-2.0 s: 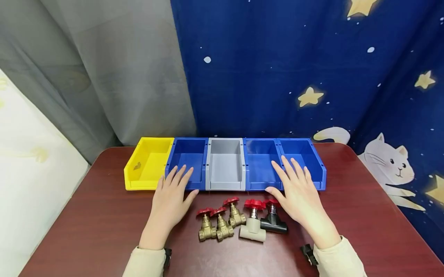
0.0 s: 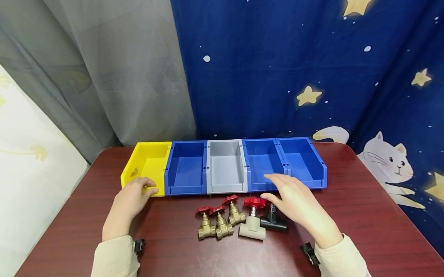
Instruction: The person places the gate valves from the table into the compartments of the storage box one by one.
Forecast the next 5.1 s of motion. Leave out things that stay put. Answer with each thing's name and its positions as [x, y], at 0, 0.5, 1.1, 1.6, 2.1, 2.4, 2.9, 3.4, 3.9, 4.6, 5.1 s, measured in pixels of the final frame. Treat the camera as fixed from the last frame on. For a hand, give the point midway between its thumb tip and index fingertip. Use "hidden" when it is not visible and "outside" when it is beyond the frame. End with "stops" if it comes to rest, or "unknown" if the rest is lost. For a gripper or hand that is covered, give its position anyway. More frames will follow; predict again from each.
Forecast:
black gate valve with red handwheel: [273, 219] [273, 219] [272, 216] [271, 217] [270, 217] [270, 217] [282, 208] [291, 201] [292, 194] [304, 170] [306, 159]
right hand: [259, 186] [262, 202] [263, 212] [263, 216] [263, 216] [265, 214] [275, 207] [281, 201] [283, 192] [296, 168] [297, 157]

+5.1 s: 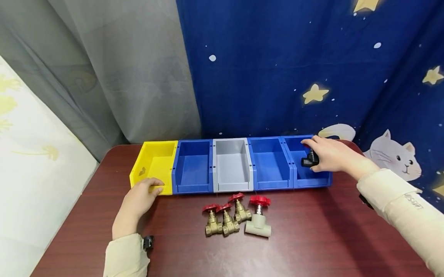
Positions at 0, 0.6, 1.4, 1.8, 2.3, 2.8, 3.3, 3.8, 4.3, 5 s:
black gate valve with red handwheel: [312, 158] [303, 160] [297, 161] stops
right hand: [303, 156] [296, 158] [291, 160] [289, 161] [289, 162] [290, 162] [295, 158] [297, 161] [289, 172] [271, 192]

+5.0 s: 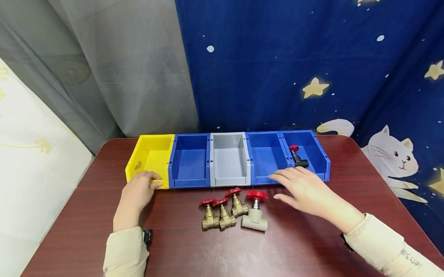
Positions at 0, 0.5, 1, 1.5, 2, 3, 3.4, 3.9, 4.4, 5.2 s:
off-white gate valve with red handwheel: [255, 212] [255, 212] [255, 212] [255, 212] [254, 213] [253, 214] [256, 215] [259, 208] [267, 193] [269, 174]
right hand: [269, 188] [254, 198] [248, 205] [246, 207] [243, 211] [244, 211] [245, 212] [248, 204] [256, 191] [257, 171]

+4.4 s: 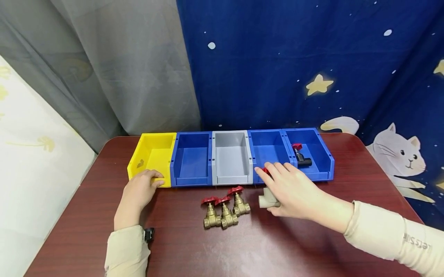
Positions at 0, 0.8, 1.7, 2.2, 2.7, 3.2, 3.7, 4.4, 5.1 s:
off-white gate valve with red handwheel: [269, 192] [271, 173] [273, 156] [269, 157] [267, 160] stops
right hand: [258, 190] [260, 170] [262, 154] [259, 154] [258, 157] [257, 160] [256, 160] [256, 160] [261, 158]

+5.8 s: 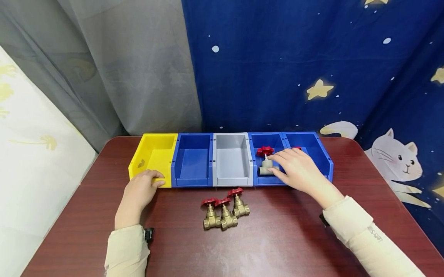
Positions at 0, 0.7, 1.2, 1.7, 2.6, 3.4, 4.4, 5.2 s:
left hand: [158, 180] [158, 181] [158, 181] [158, 181] [158, 179] [155, 175] [176, 173] [194, 179]
right hand: [265, 165] [282, 168] [295, 170] [301, 173] [300, 178] stops

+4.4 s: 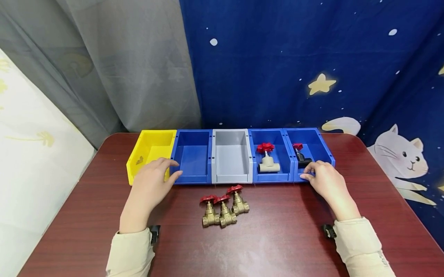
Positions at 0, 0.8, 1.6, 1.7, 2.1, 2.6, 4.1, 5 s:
left hand: [174, 170] [192, 177] [208, 184] [210, 185] [218, 188] [231, 195] [239, 205] [240, 204]

